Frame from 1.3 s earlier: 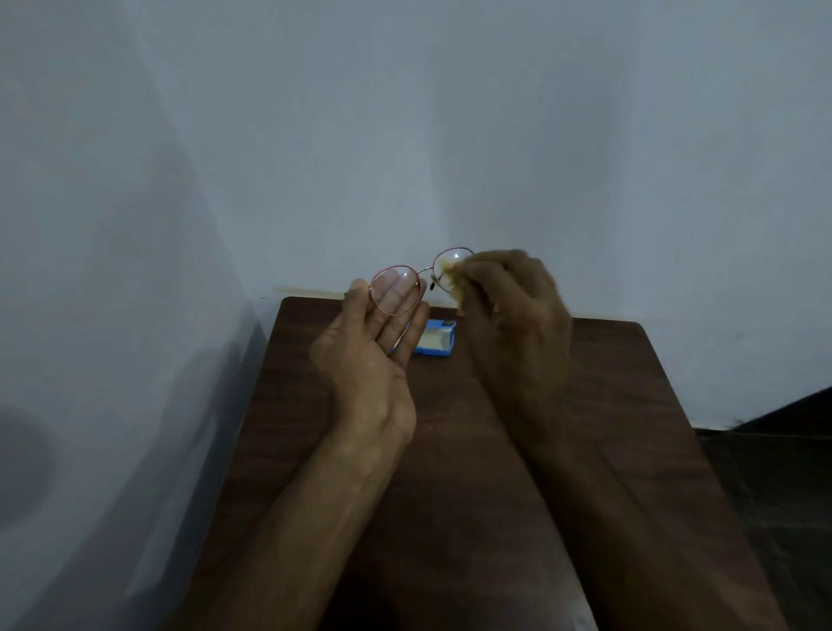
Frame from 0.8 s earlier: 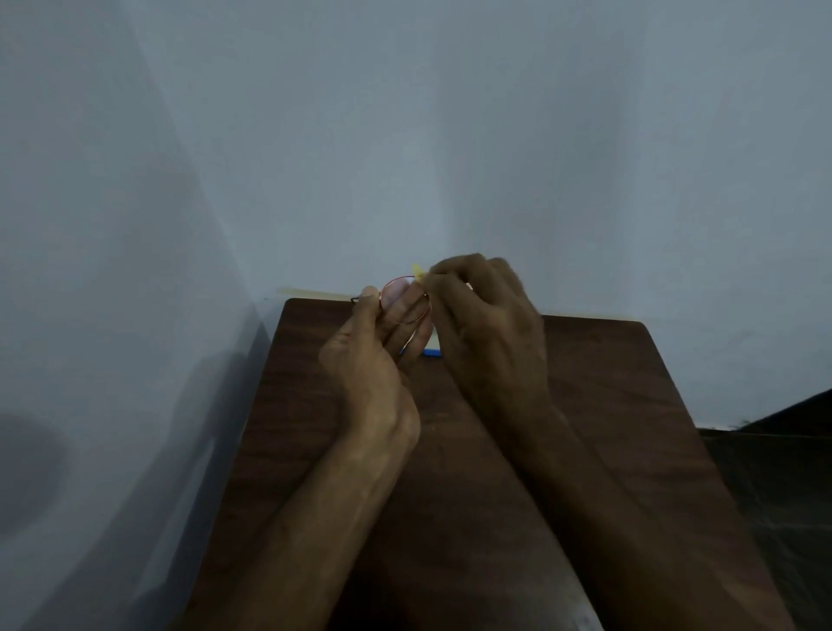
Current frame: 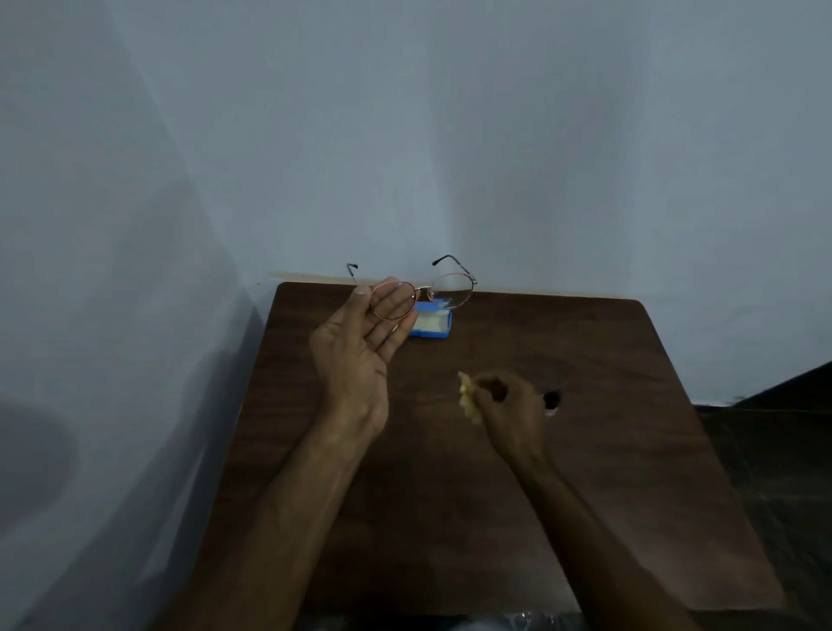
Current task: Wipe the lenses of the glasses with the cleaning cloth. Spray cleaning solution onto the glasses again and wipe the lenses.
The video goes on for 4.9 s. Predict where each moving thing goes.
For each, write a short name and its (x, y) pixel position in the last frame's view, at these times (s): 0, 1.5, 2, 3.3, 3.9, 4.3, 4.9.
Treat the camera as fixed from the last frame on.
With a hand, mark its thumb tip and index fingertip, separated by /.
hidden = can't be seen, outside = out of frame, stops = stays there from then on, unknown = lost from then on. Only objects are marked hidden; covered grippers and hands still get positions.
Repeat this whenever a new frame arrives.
wire-frame glasses: (424, 291) (473, 331) (477, 346) (462, 318) (456, 320) (466, 321) (458, 317)
yellow cleaning cloth: (468, 397) (494, 481) stops
small clear spray bottle with black top: (551, 403) (551, 403) (546, 411) (489, 353) (477, 347) (528, 357) (547, 379)
left hand: (367, 294)/(394, 290) (428, 332)/(421, 313) (430, 349)/(424, 335) (418, 321)/(408, 298) (415, 322)/(403, 297) (409, 323)/(394, 297) (402, 320)/(390, 298)
right hand: (469, 388)/(469, 389) (531, 339)/(525, 326) (542, 415)/(545, 401) (471, 369)/(464, 297) (456, 357)/(458, 283) (502, 359)/(506, 300) (505, 374)/(533, 312)

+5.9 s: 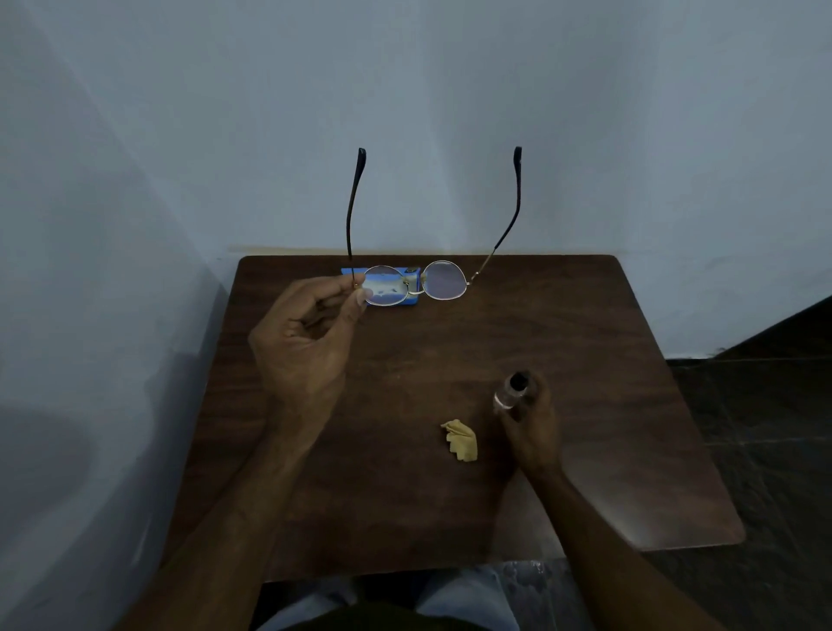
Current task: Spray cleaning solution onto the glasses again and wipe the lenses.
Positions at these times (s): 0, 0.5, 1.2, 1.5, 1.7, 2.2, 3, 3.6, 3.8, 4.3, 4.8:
wire-frame glasses: (416, 286) (434, 297) (409, 292) (408, 289) (402, 288) (387, 278) (363, 258) (355, 246) (371, 247) (382, 241) (393, 258)
yellow cleaning cloth: (460, 440) (455, 438) (406, 322) (360, 281) (349, 277) (318, 255) (300, 245) (294, 225) (303, 224) (313, 233) (339, 231)
small clear spray bottle with black top: (511, 392) (487, 387) stops
left hand: (358, 292)/(347, 276) (379, 302)/(367, 285) (357, 298)/(345, 278) (356, 301)/(338, 275) (345, 302)/(326, 275) (335, 282)/(321, 262) (305, 250)/(298, 232) (307, 247)/(296, 225) (322, 249)/(307, 225) (329, 258)/(315, 230) (335, 256)/(324, 236)
right hand: (495, 412)/(525, 378) (459, 429)/(469, 436) (447, 312)/(428, 307) (371, 289)/(368, 279) (373, 287)/(381, 271) (348, 273)/(354, 259) (351, 284)/(346, 255) (355, 250)/(348, 239) (338, 247)/(346, 237) (356, 260)/(361, 250) (374, 254)/(378, 248)

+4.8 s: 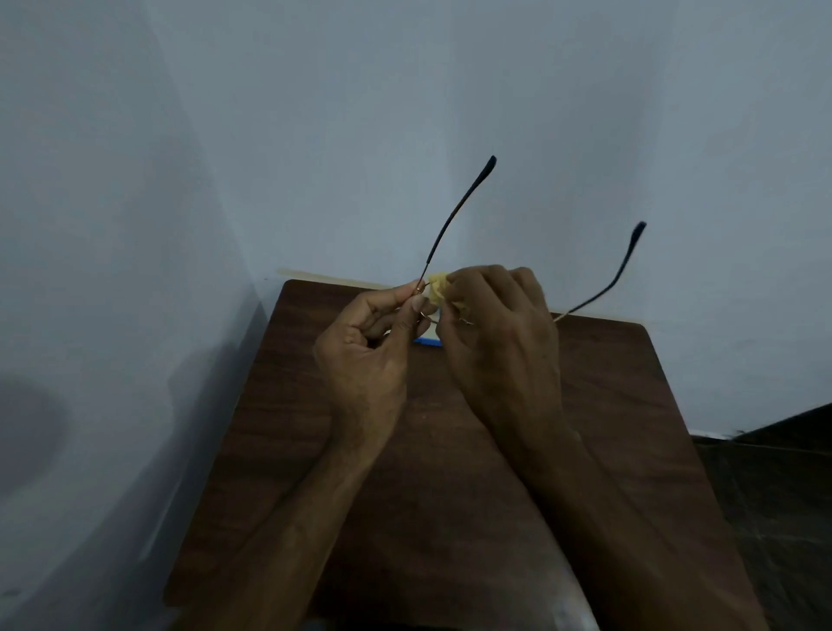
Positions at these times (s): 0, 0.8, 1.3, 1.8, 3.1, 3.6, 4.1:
wire-frame glasses: (465, 312) (454, 305) (428, 301) (419, 250) (408, 305) (409, 307) (413, 314)
yellow cleaning cloth: (439, 289) (437, 301) (448, 304) (440, 254) (429, 312) (424, 303) (439, 319)
left hand: (413, 303)/(404, 283) (405, 298)/(396, 280) (368, 281)/(361, 268) (361, 252)/(355, 227) (405, 317)/(409, 309) (410, 322)/(411, 310) (411, 324)/(414, 316)
right hand: (449, 307)/(455, 302) (465, 323)/(455, 310) (452, 331)/(457, 308) (469, 258)/(466, 257) (446, 330)/(443, 319) (441, 326)/(442, 317) (460, 336)/(457, 332)

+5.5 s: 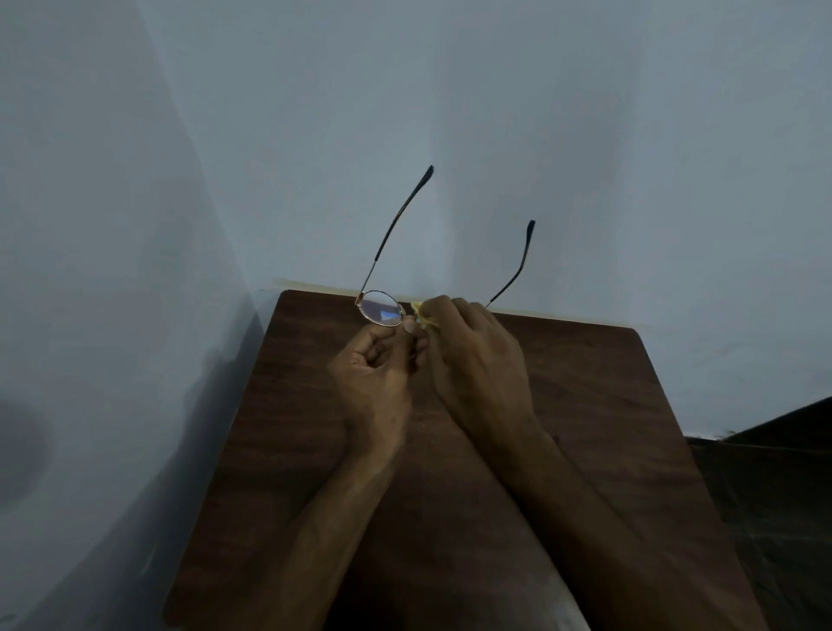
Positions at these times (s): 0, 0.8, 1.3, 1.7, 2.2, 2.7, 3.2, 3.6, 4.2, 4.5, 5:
wire-frame glasses: (408, 316) (427, 334) (438, 340) (436, 337) (436, 345) (440, 346) (424, 341) (425, 339) (422, 336) (428, 330) (435, 340)
yellow cleaning cloth: (424, 315) (394, 313) (419, 318) (429, 319) (428, 333) (431, 315) (414, 325) (419, 324) (421, 338) (447, 338) (464, 360)
left hand: (408, 328)/(412, 324) (417, 354)/(425, 350) (429, 358)/(430, 357) (434, 360)/(435, 356) (434, 356)/(432, 365) (441, 360)/(437, 363) (429, 352)/(428, 352) (428, 348)/(425, 354) (422, 342)/(422, 346) (424, 332)/(427, 333) (428, 340)/(431, 344)
right hand: (434, 340)/(432, 324) (408, 328)/(406, 316) (427, 329)/(428, 320) (423, 320)/(428, 310) (429, 343)/(431, 335) (437, 325)/(442, 325) (421, 332)/(423, 325) (420, 324)/(433, 318) (428, 336)/(444, 326) (455, 348)/(464, 345) (452, 361)/(458, 350)

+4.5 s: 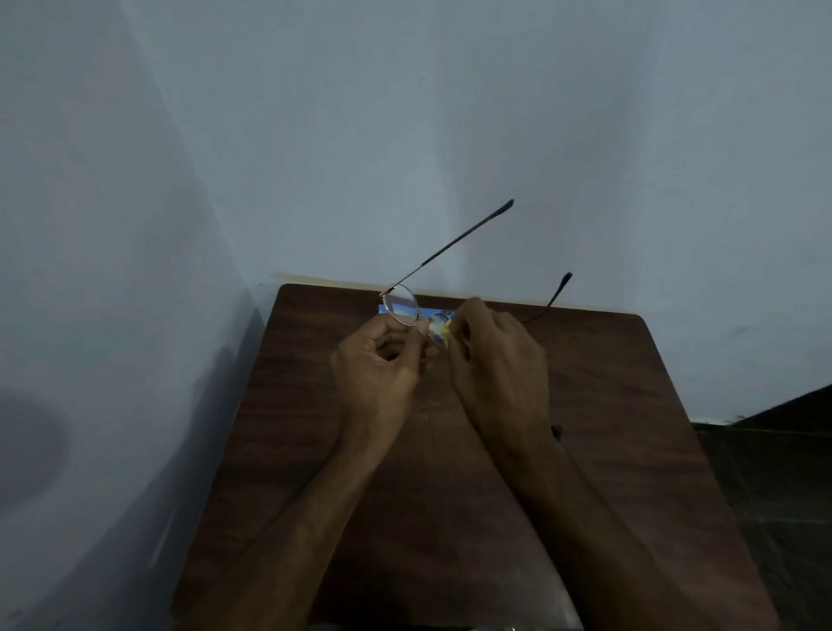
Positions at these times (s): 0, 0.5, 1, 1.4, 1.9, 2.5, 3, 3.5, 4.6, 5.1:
wire-frame glasses: (424, 323) (432, 333) (442, 345) (450, 339) (454, 341) (436, 330) (428, 326) (423, 325) (441, 337) (446, 341)
yellow cleaning cloth: (443, 330) (461, 354) (473, 352) (475, 326) (476, 335) (455, 325) (444, 321) (440, 320) (451, 341) (468, 343)
left hand: (421, 325)/(423, 326) (424, 333)/(428, 337) (403, 315)/(414, 313) (403, 316)/(416, 321) (415, 323)/(427, 330) (392, 317)/(403, 318) (388, 315)/(396, 312) (384, 314)/(392, 312) (405, 326)/(414, 324) (416, 332)/(420, 332)
right hand: (453, 340)/(461, 337) (449, 354)/(455, 343) (458, 363)/(468, 344) (485, 337)/(491, 329) (473, 344)/(480, 337) (448, 335)/(456, 323) (444, 331)/(445, 318) (437, 331)/(441, 315) (442, 346)/(444, 326) (449, 344)/(464, 300)

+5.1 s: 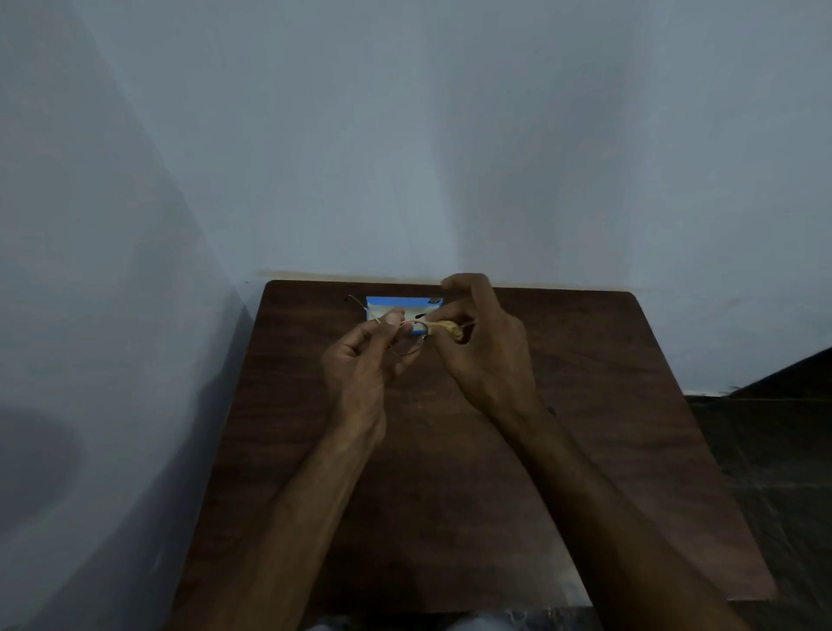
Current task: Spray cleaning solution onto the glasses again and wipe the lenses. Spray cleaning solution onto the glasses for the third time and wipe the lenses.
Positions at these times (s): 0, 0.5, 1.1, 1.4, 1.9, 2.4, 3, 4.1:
wire-frame glasses: (429, 329) (430, 355) (448, 358) (430, 334) (443, 337) (441, 350) (429, 341) (330, 311)
yellow cleaning cloth: (450, 329) (475, 469) (484, 485) stops
small clear spray bottle with black top: (537, 429) (537, 429) (537, 429) (537, 429) (537, 429) (537, 429) (553, 410) (422, 345)
left hand: (398, 321)/(403, 321) (391, 342)/(403, 335) (403, 339)/(421, 330) (393, 326)/(394, 293) (442, 343)/(446, 333) (442, 360)/(445, 354) (428, 347)/(434, 343) (328, 322)/(334, 314)
right hand: (433, 332)/(445, 286) (475, 465)/(485, 467) (500, 345)/(495, 349) (494, 327)/(495, 333) (501, 341)/(505, 339) (554, 411)/(568, 369) (533, 405)/(529, 384) (409, 339)/(419, 276)

